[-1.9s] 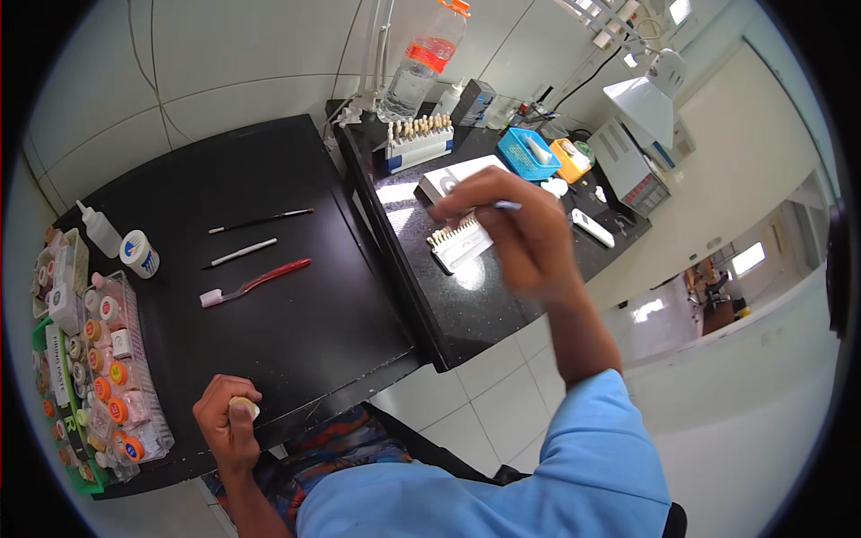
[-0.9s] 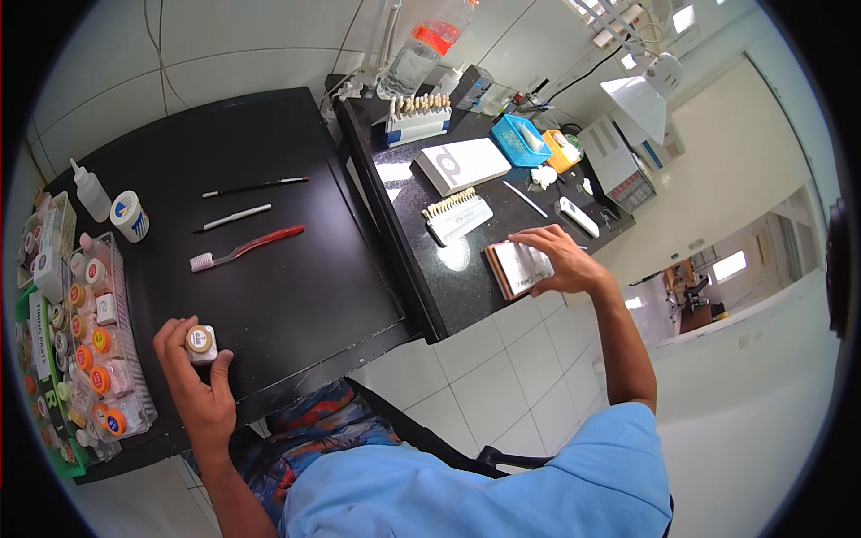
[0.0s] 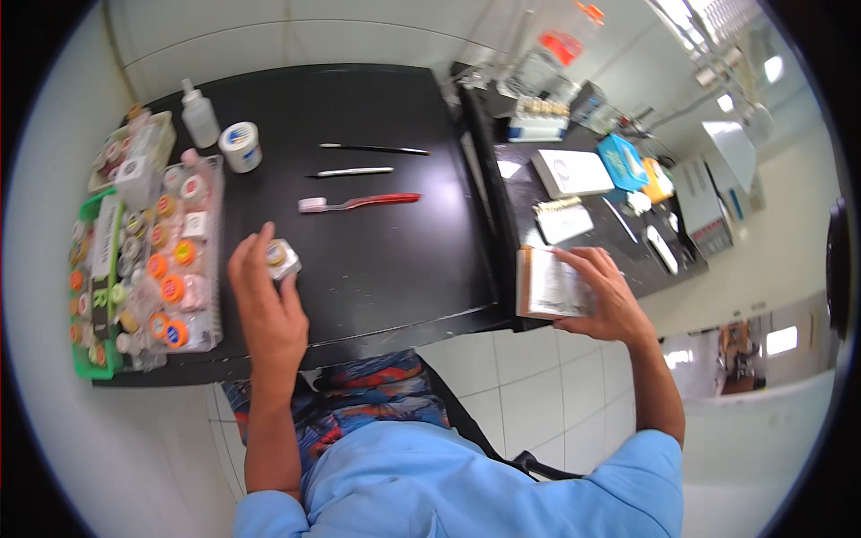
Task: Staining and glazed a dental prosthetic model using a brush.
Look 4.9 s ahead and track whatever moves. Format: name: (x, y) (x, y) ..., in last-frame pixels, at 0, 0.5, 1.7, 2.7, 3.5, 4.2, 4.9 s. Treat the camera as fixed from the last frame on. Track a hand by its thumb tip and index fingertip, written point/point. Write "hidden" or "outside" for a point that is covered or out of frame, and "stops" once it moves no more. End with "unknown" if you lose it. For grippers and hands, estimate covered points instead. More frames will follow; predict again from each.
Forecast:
brown-edged palette lid with handwritten label: (556, 282) (553, 281) (417, 299) (356, 286) (396, 197) (401, 196) (414, 207)
white stain palette with colored wells: hidden hidden (417, 313) (358, 300) (363, 291) stops
thin light-blue dental tool: hidden hidden (514, 245) (432, 232) (465, 165) (474, 169) (479, 176)
left hand: (284, 275)/(268, 226) (278, 272)/(263, 221) (395, 334)/(366, 304) (342, 332)/(309, 290) (338, 334)/(299, 292) (328, 330)/(301, 297) (330, 335)/(304, 302)
right hand: (561, 327)/(556, 252) (554, 327)/(548, 250) (449, 339)/(400, 254) (378, 322)/(333, 272) (414, 232)/(379, 168) (423, 235)/(390, 163) (442, 252)/(400, 175)

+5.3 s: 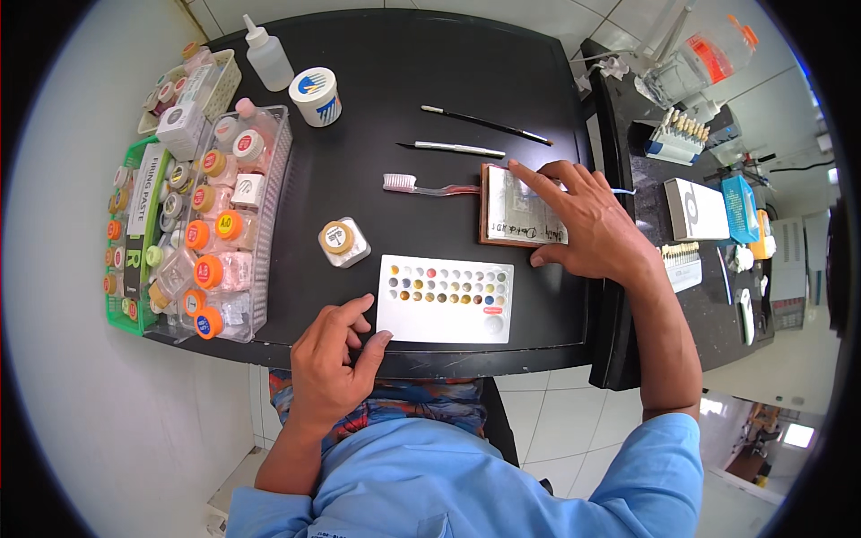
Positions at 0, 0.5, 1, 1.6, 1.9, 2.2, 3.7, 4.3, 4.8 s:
thin light-blue dental tool: (607, 190) (608, 193) (607, 191) (614, 191) (610, 175) (595, 188) (578, 121) (573, 124) (571, 123)
left hand: (383, 334)/(370, 300) (369, 337)/(362, 312) (365, 333)/(362, 314) (361, 326)/(360, 309) (353, 321)/(352, 306) (347, 319)/(347, 303) (340, 315)/(337, 293) (341, 316)/(336, 319) (342, 316)/(341, 315)
right hand: (540, 257)/(517, 164) (542, 259)/(517, 165) (540, 260)/(514, 161) (543, 215)/(514, 157) (554, 191)/(536, 155) (547, 185)/(531, 145) (578, 134)/(566, 130) (574, 142)/(563, 137) (573, 141)/(563, 137)

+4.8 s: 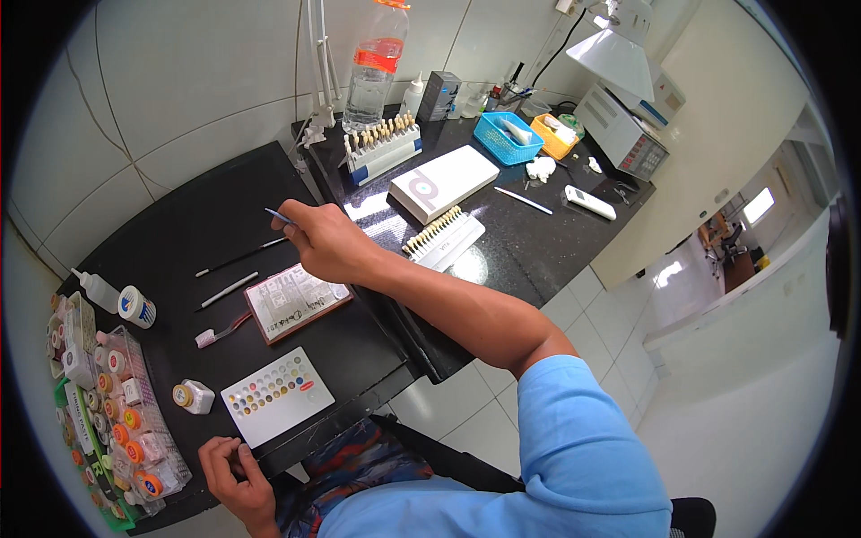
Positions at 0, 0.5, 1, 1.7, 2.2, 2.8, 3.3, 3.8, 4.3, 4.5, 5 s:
thin light-blue dental tool: (280, 217) (504, 89) (520, 164) (548, 166) (525, 170) (559, 173) (565, 171) hidden hidden hidden hidden
yellow dental arch model: hidden hidden hidden (502, 162) (502, 162) (502, 162) (504, 156) (524, 156) (541, 146) (543, 148) (554, 142)
left hand: (236, 449)/(235, 449) (242, 450)/(239, 446) (243, 447)/(231, 438) (216, 460)/(207, 438) (219, 456)/(210, 439) (225, 457)/(215, 439) (229, 458)/(215, 439) (230, 460)/(214, 442) (231, 460)/(212, 440) (229, 460)/(213, 441) (252, 455)/(220, 432)
right hand: (288, 228)/(284, 230) (494, 104)/(497, 94) (509, 164)/(517, 150) (543, 163)/(538, 154) (518, 175)/(512, 162) (500, 169)/(509, 170) (502, 161)/(509, 177) (565, 143)/(530, 158) (537, 154)/(545, 146) (542, 154)/(548, 147) (553, 154)/(559, 145)

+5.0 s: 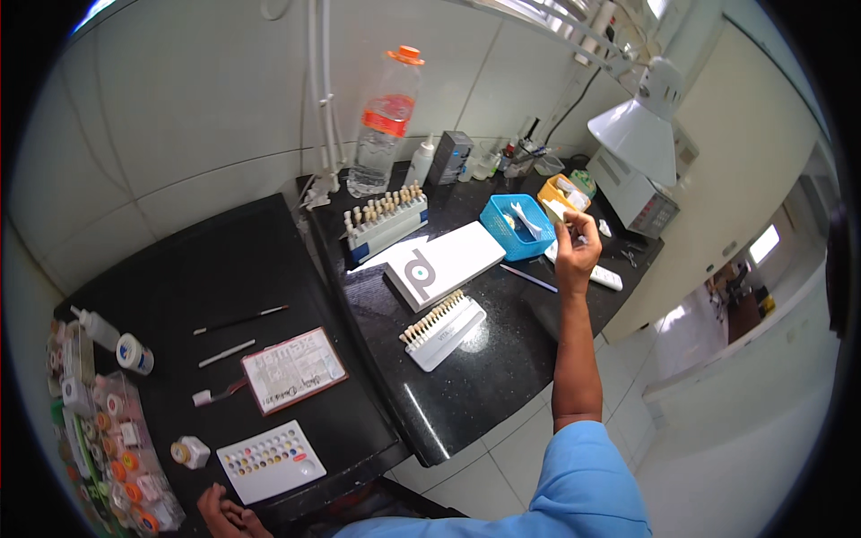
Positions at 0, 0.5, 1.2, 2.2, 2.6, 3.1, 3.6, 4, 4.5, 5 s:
thin light-blue dental tool: hidden (374, 422) (300, 494) (304, 492) (303, 486) (300, 485) (301, 486) (302, 484) (296, 480) (295, 475)
yellow dental arch model: (558, 211) (298, 412) (241, 493) stops
left hand: (246, 508)/(214, 483) (263, 500)/(216, 480) (265, 495)/(235, 489) (269, 503)/(243, 499) (272, 502)/(224, 495) (275, 503)/(224, 493) (276, 505)/(231, 491) (279, 506)/(243, 493) stops
right hand: (556, 224)/(564, 214) (327, 398)/(321, 408) (267, 488)/(250, 491) (288, 495)/(264, 499) (277, 489)/(261, 483) (276, 490)/(260, 480) (275, 492)/(260, 480) (281, 491)/(261, 485) (288, 488)/(256, 495) (269, 470)/(239, 469)

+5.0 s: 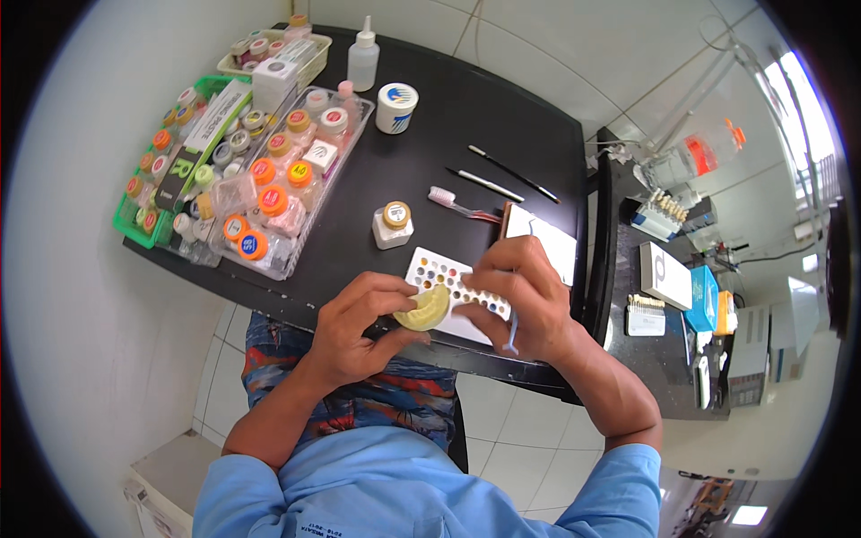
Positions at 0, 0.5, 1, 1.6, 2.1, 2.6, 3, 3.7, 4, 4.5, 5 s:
brown-edged palette lid with handwritten label: (541, 242) (541, 242) (537, 243) (533, 239) (449, 289) (447, 292) (451, 288) (666, 360) (678, 369) stops
white stain palette with colored wells: (457, 295) (457, 295) (457, 295) (457, 295) hidden hidden hidden (657, 363) (668, 372) stops
thin light-blue dental tool: (514, 327) (589, 191) (610, 253) (536, 270) (456, 286) (457, 284) (463, 282) (597, 331) (641, 347) (685, 363) hidden
yellow dental arch model: (424, 308) (407, 293) (405, 292) (403, 291) (357, 275) (363, 274) (367, 273) (354, 272) stops
left hand: (425, 337)/(414, 306) (415, 325)/(396, 301) (413, 319)/(397, 300) (410, 317)/(392, 298) (372, 299)/(348, 279) (376, 299)/(349, 274) (377, 296)/(351, 270) (359, 295)/(338, 269) (361, 296)/(342, 270) stops
right hand: (470, 304)/(469, 280) (580, 205)/(574, 167) (534, 285)/(543, 215) (530, 278)/(536, 208) (459, 332)/(466, 244) (457, 333)/(462, 247) (463, 331)/(465, 243) (650, 392)/(685, 334) (664, 384)/(690, 349) (659, 383)/(683, 345) (657, 381)/(682, 344)

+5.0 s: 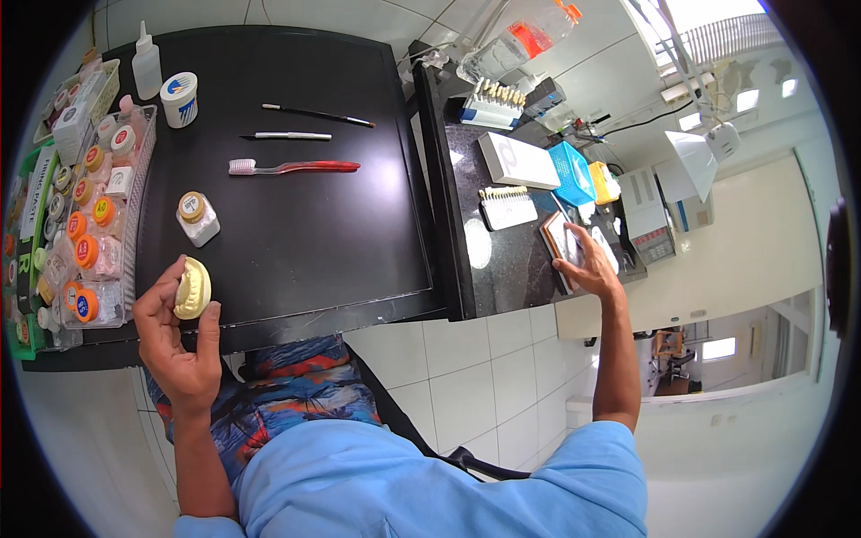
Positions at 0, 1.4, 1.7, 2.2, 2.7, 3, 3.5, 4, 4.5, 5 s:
small white powder jar with gold cap: (198, 218) (198, 218) (198, 218) (198, 218) (198, 218) (163, 192) hidden (29, 170) stops
yellow dental arch model: (192, 288) (197, 289) (194, 286) (188, 292) (210, 294) (237, 291) (243, 292) (234, 300) (209, 295) (198, 287)
left hand: (204, 306)/(175, 282) (210, 310)/(181, 275) (209, 306)/(183, 270) (206, 309)/(176, 270) (233, 306)/(205, 270) (251, 309)/(233, 269) (258, 311)/(240, 269) (249, 319)/(234, 281) (236, 310)/(200, 253) (222, 305)/(199, 248)
right hand: (553, 265)/(565, 223) (571, 206)/(570, 196) (561, 205)/(559, 197) (558, 180)/(550, 169) (229, 246)/(176, 191) (186, 205)/(146, 163) unknown

